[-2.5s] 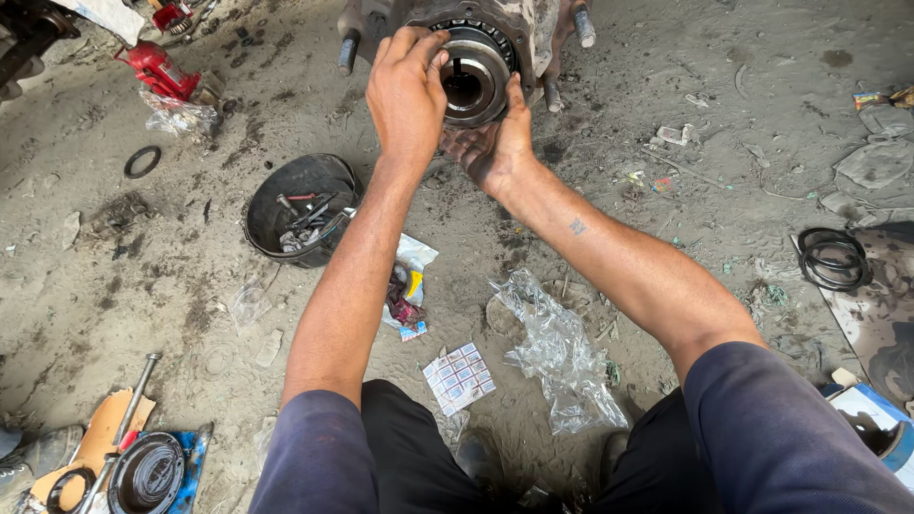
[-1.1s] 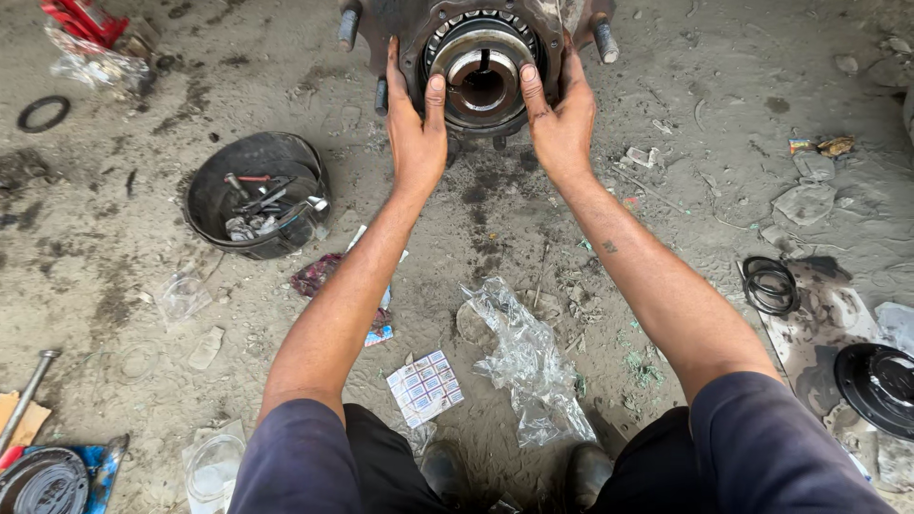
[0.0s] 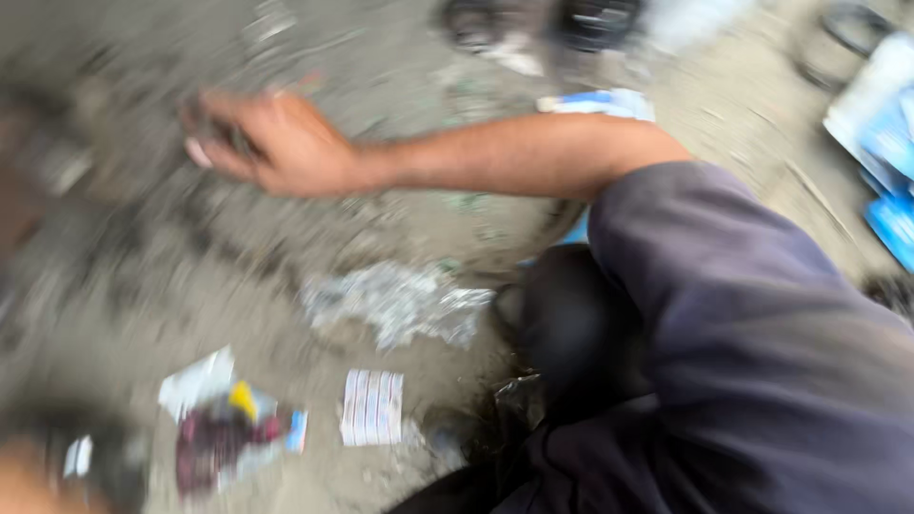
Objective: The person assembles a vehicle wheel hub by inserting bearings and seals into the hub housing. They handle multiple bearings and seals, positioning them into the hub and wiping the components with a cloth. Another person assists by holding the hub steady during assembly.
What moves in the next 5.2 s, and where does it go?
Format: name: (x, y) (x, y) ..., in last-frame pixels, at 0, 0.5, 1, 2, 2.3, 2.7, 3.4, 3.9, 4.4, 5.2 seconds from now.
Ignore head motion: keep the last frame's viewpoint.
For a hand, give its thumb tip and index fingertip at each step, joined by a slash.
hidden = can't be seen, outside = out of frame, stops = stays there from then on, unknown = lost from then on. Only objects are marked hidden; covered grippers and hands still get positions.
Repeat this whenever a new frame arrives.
black slotted axle lock nut: hidden hidden hidden (31, 500) outside outside outside outside outside outside
right hand: (214, 148)/(211, 113) (591, 35)/(591, 29) unknown

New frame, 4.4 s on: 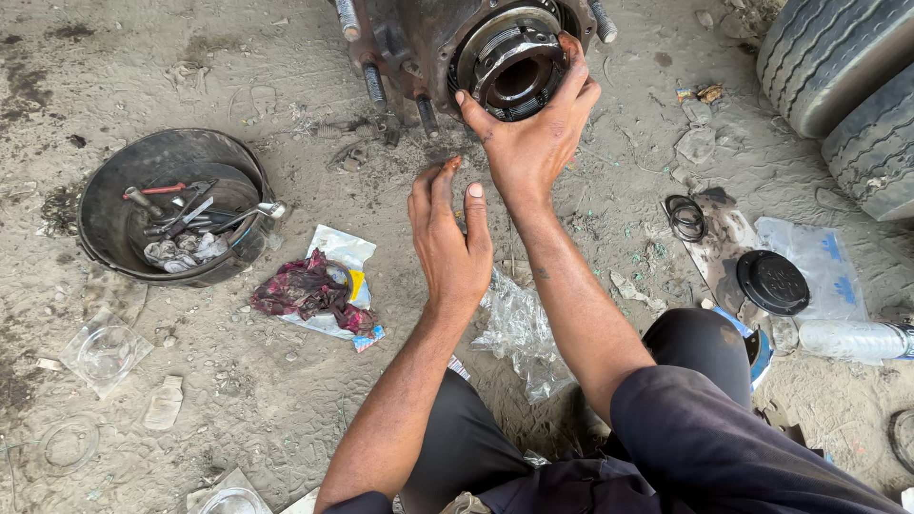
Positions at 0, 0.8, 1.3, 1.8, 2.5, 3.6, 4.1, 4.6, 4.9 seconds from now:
left hand: (479, 187)/(459, 161) (481, 189)/(458, 162) (488, 104)/(466, 75) (495, 87)/(480, 65) (513, 73)/(506, 46) (478, 49)/(471, 33) (410, 105)/(401, 92) (476, 114)/(457, 91) (479, 112)/(458, 93)
right hand: (462, 95)/(569, 38) (474, 76)/(570, 62) (497, 78)/(571, 68) (565, 83)/(564, 74) (548, 97)/(551, 89) (498, 128)/(546, 35) (491, 59)/(562, 78) (489, 60)/(563, 60) (495, 130)/(516, 50)

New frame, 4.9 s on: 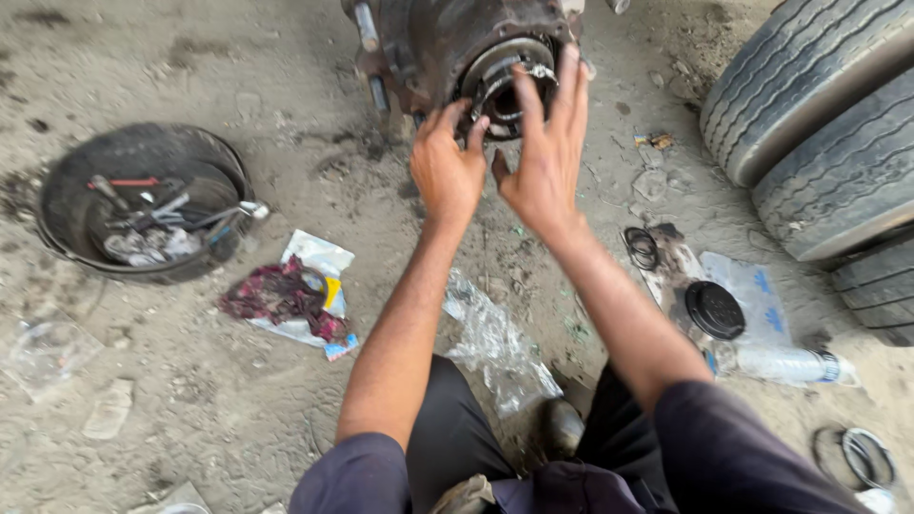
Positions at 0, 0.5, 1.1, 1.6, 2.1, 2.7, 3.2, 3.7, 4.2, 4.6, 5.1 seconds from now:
black slotted axle lock nut: (514, 99) (518, 97) (511, 92) (514, 85) (519, 90) (509, 101) (513, 90) (514, 94) (521, 91) (528, 79) (546, 90)
left hand: (483, 122)/(464, 103) (416, 97)/(413, 95) (396, 101)/(398, 97) (395, 105)/(395, 97) (376, 105)/(372, 97) (400, 113)/(389, 108) (415, 110)/(401, 102) (436, 112)/(416, 101) (566, 102)/(459, 101) (557, 76)/(502, 62) (577, 94)/(489, 76)
right hand: (496, 138)/(526, 67) (518, 108)/(502, 148) (491, 131)/(511, 78) (502, 141)/(489, 87) (464, 169)/(475, 185) (479, 144)/(493, 91) (510, 158)/(496, 93) (473, 165)/(481, 166) (743, 52)/(737, 66) (863, 53)/(814, 48) (789, 58)/(762, 65)

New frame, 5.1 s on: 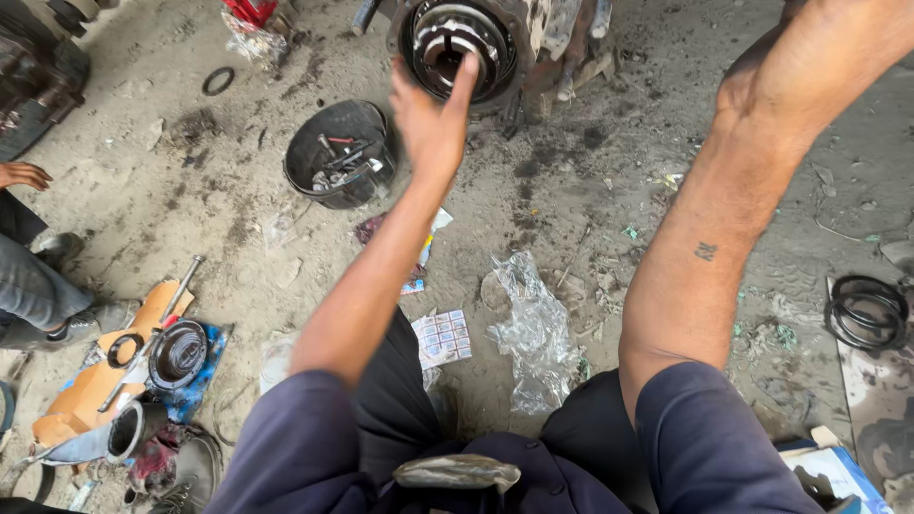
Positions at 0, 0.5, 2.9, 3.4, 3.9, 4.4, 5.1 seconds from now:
black slotted axle lock nut: (454, 57) (456, 50) hidden hidden hidden hidden (392, 22)
maroon cleaning rag: (371, 228) (371, 228) (371, 228) (371, 228) (371, 228) (384, 223) (139, 171)
left hand: (473, 59)/(392, 49) (466, 100)/(484, 58) (493, 28)/(419, 57) unknown

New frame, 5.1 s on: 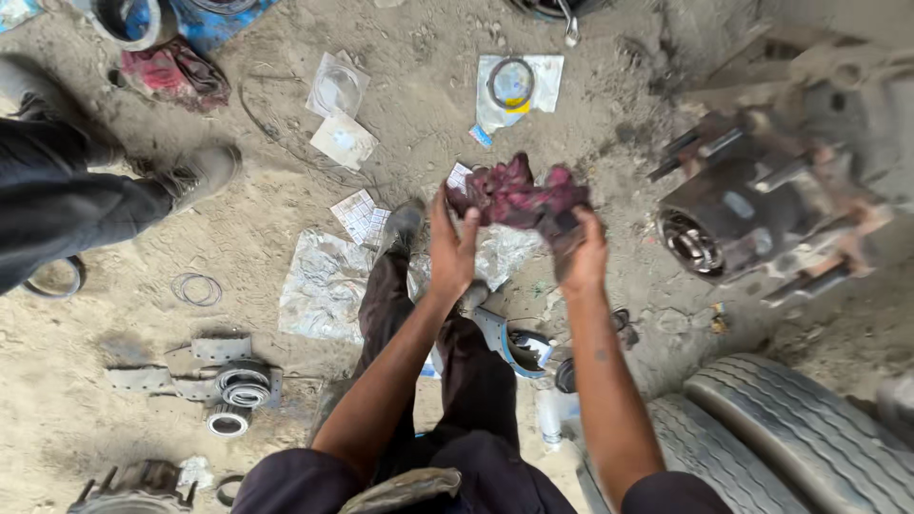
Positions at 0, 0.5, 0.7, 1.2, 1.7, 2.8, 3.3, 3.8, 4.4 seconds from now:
maroon cleaning rag: (517, 197) (448, 164) (424, 148) outside outside outside hidden hidden hidden
left hand: (472, 212)/(443, 184) (446, 161)/(452, 150) (417, 135)/(442, 133) (509, 1)/(521, 10) outside outside outside outside outside
right hand: (580, 207)/(570, 191) (499, 187)/(437, 172) (480, 165)/(427, 165) outside outside outside unknown

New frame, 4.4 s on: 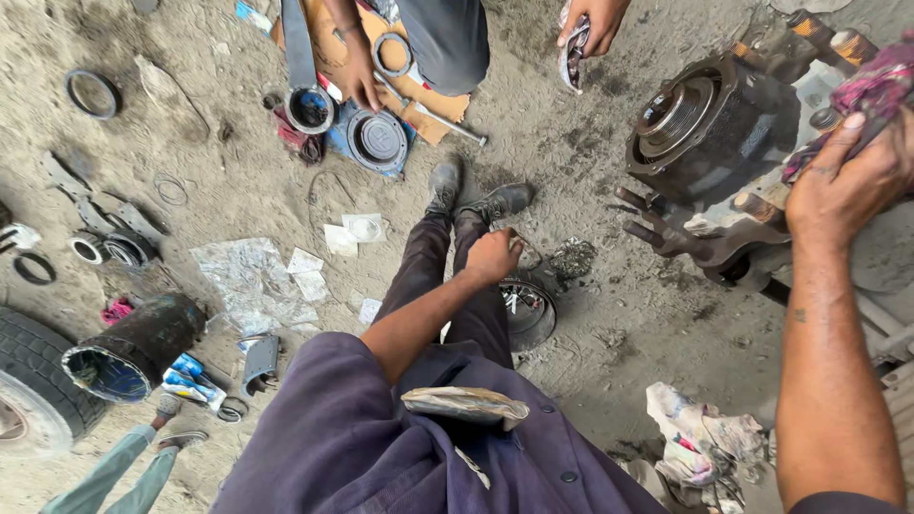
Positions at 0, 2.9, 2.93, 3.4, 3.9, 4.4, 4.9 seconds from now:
heavy studded wheel hub: (743, 143) (728, 174) (725, 176) (722, 159) (725, 163) (723, 166) (712, 159)
left hand: (522, 244)/(511, 239) (894, 95)/(850, 58) (894, 94)/(850, 55) outside/(868, 38) (825, 77)/(813, 64) (842, 74)/(800, 57) (849, 64)/(815, 53)
right hand: (855, 127)/(850, 126) (669, 238)/(666, 223) (670, 237)/(667, 222) (675, 230)/(671, 216) (704, 231)/(700, 214) (695, 236)/(691, 220) (679, 227)/(678, 210)

